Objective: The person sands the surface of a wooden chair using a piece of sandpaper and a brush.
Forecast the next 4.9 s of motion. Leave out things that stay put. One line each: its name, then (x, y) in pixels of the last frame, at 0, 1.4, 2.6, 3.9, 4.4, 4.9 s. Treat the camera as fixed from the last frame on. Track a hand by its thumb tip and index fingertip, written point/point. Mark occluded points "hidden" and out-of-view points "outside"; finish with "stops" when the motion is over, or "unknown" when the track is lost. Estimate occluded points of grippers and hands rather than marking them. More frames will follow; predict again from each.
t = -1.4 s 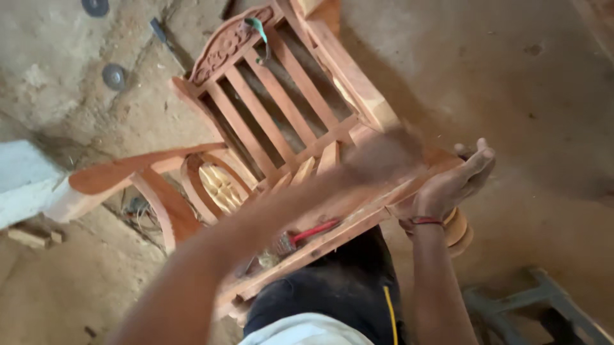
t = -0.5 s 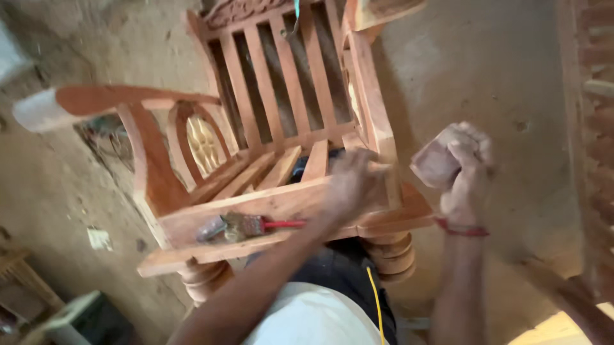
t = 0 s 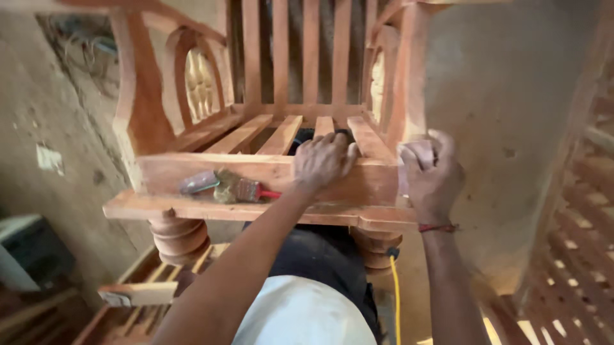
pinkish folded sandpaper: (414, 163) (424, 188) (418, 173) (426, 73) (427, 38) (432, 51)
left hand: (355, 145)/(340, 149) (369, 164)/(357, 164) (362, 149)/(351, 148) (361, 157)/(352, 152) (359, 157)/(351, 146) (357, 149)/(345, 150)
right hand: (407, 150)/(432, 134) (431, 127)/(439, 144) (427, 148)/(438, 168) (415, 61)/(443, 52) (415, 28)/(439, 36) (435, 24)/(455, 33)

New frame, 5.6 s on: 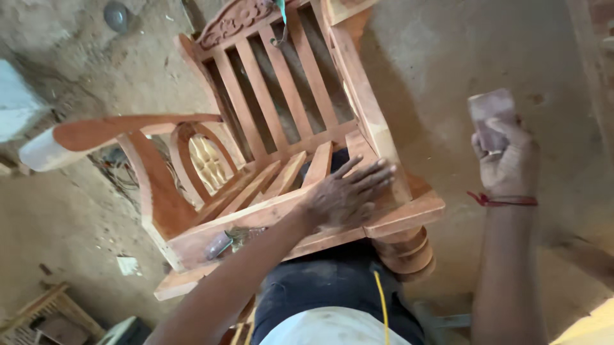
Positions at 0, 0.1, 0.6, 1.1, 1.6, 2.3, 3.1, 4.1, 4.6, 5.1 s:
pinkish folded sandpaper: (492, 117) (476, 124) (405, 114) (361, 68) (359, 89) (342, 53) (348, 104) (352, 75) (366, 79) (356, 46)
left hand: (375, 212)/(390, 177) (369, 210)/(391, 181) (370, 122)/(354, 94) (382, 175)/(368, 146) (381, 187)/(370, 157) (364, 197)/(357, 188) (365, 196)/(357, 187) (372, 188)/(359, 178) (371, 182)/(357, 169) (374, 182)/(360, 169)
right hand: (499, 121)/(512, 115) (481, 128)/(495, 115) (409, 115)/(402, 107) (354, 68)/(361, 89) (357, 90)/(366, 63) (339, 65)/(347, 36) (347, 111)/(344, 85) (353, 87)/(354, 67) (367, 90)/(366, 91) (356, 50)/(350, 37)

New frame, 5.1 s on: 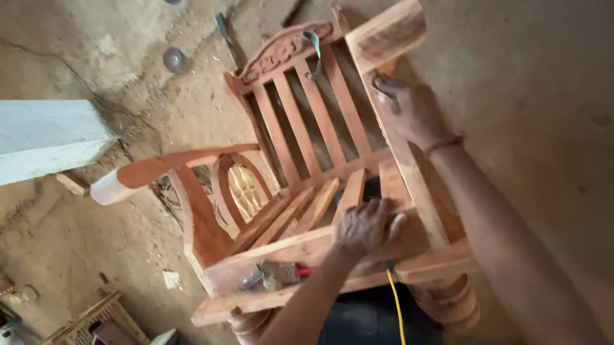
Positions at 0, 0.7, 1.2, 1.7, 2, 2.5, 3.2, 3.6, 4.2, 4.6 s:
pinkish folded sandpaper: (384, 91) (415, 143) (430, 143) (423, 135) (410, 129) (424, 140) (405, 70) (411, 80) (401, 92) (399, 83)
left hand: (402, 221)/(387, 206) (413, 210)/(398, 197) (422, 209)/(406, 196) (428, 199)/(411, 192) (435, 199)/(413, 193) (434, 200)/(419, 195) (436, 208)/(422, 201) (438, 208)/(418, 203) (434, 208)/(417, 201) (426, 206)/(406, 201)
right hand: (384, 95)/(378, 82) (418, 137)/(409, 120) (432, 135)/(420, 125) (428, 144)/(417, 126) (425, 142)/(407, 128) (425, 160)/(418, 144) (406, 86)/(407, 76) (416, 97)/(407, 65) (406, 110)/(389, 94) (400, 95)/(390, 79)

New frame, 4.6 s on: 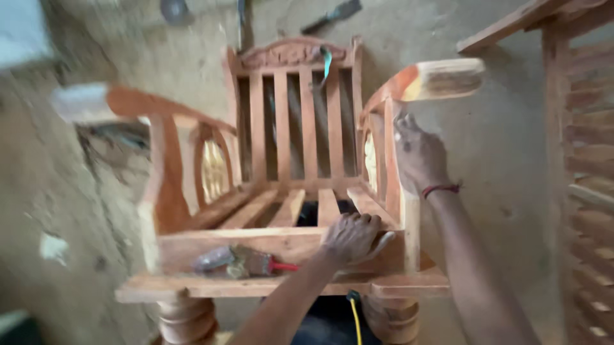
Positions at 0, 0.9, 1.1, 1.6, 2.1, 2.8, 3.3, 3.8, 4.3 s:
pinkish folded sandpaper: (403, 125) (432, 212) (442, 223) (401, 220) (366, 238) hidden hidden (403, 223) (398, 224)
left hand: (388, 236)/(371, 227) (439, 80)/(434, 72) (416, 98)/(414, 78) (343, 227)/(342, 213) (338, 223)/(341, 207) (326, 223)/(334, 216) (319, 215)/(327, 218) (322, 215)/(331, 217) (320, 217)/(330, 214)
right hand: (401, 135)/(397, 118) (452, 220)/(448, 203) (443, 223)/(445, 205) (390, 232)/(407, 212) (348, 255)/(367, 233) (317, 248)/(327, 236) (329, 245)/(340, 230) (370, 234)/(376, 230) (349, 241)/(362, 232)

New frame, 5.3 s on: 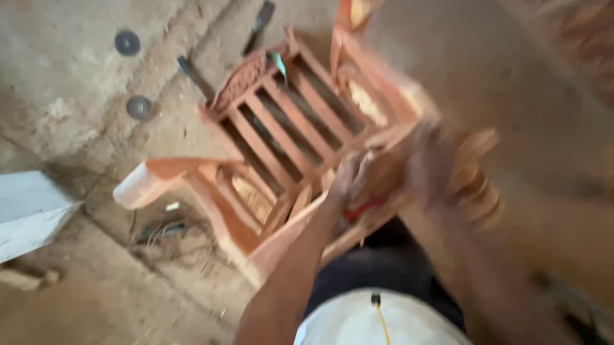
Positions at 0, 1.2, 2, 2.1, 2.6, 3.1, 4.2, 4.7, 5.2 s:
pinkish folded sandpaper: (427, 134) (464, 144) (430, 185) (376, 198) (383, 200) (394, 199) (439, 166) (441, 165) (443, 142)
red-handled paintbrush: (347, 217) (347, 217) (341, 243) (321, 259) stops
purple-grey folded sandpaper: (303, 241) (303, 241) (305, 256) (299, 262) (294, 274) stops
left hand: (368, 157)/(369, 147) (405, 176)/(396, 148) (354, 235)/(339, 228) (357, 220)/(342, 220) (370, 210)/(336, 200) (369, 211)/(336, 202) (370, 211)/(339, 200) stops
right hand: (402, 164)/(408, 144) (469, 139)/(466, 130) (434, 185)/(427, 183) (389, 198)/(385, 194) (388, 200)/(386, 197) (398, 200)/(392, 200) (463, 161)/(451, 161) (444, 168)/(425, 142) (446, 140)/(445, 119)

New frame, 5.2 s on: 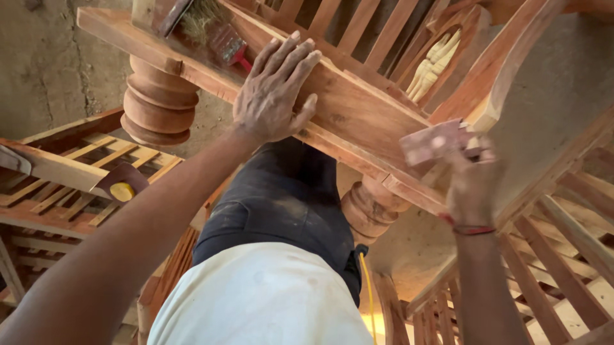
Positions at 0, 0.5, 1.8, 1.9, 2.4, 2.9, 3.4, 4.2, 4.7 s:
pinkish folded sandpaper: (432, 143) (401, 146) (396, 154) (420, 169) (406, 171) (403, 129) (405, 186) (355, 173) (291, 128)
left hand: (313, 98)/(313, 51) (312, 93)/(314, 47) (320, 97)/(309, 45) (320, 105)/(309, 50) (314, 106)/(303, 46) (333, 114)/(337, 78) (382, 192)/(413, 174) (334, 80)/(317, 64) (333, 72)/(319, 67)
right hand: (439, 144)/(461, 132) (401, 150)/(402, 140) (396, 167)/(394, 151) (408, 172)/(418, 173) (403, 171)/(414, 163) (414, 137)/(418, 136) (406, 199)/(405, 185) (348, 177)/(346, 161) (310, 158)/(309, 146)

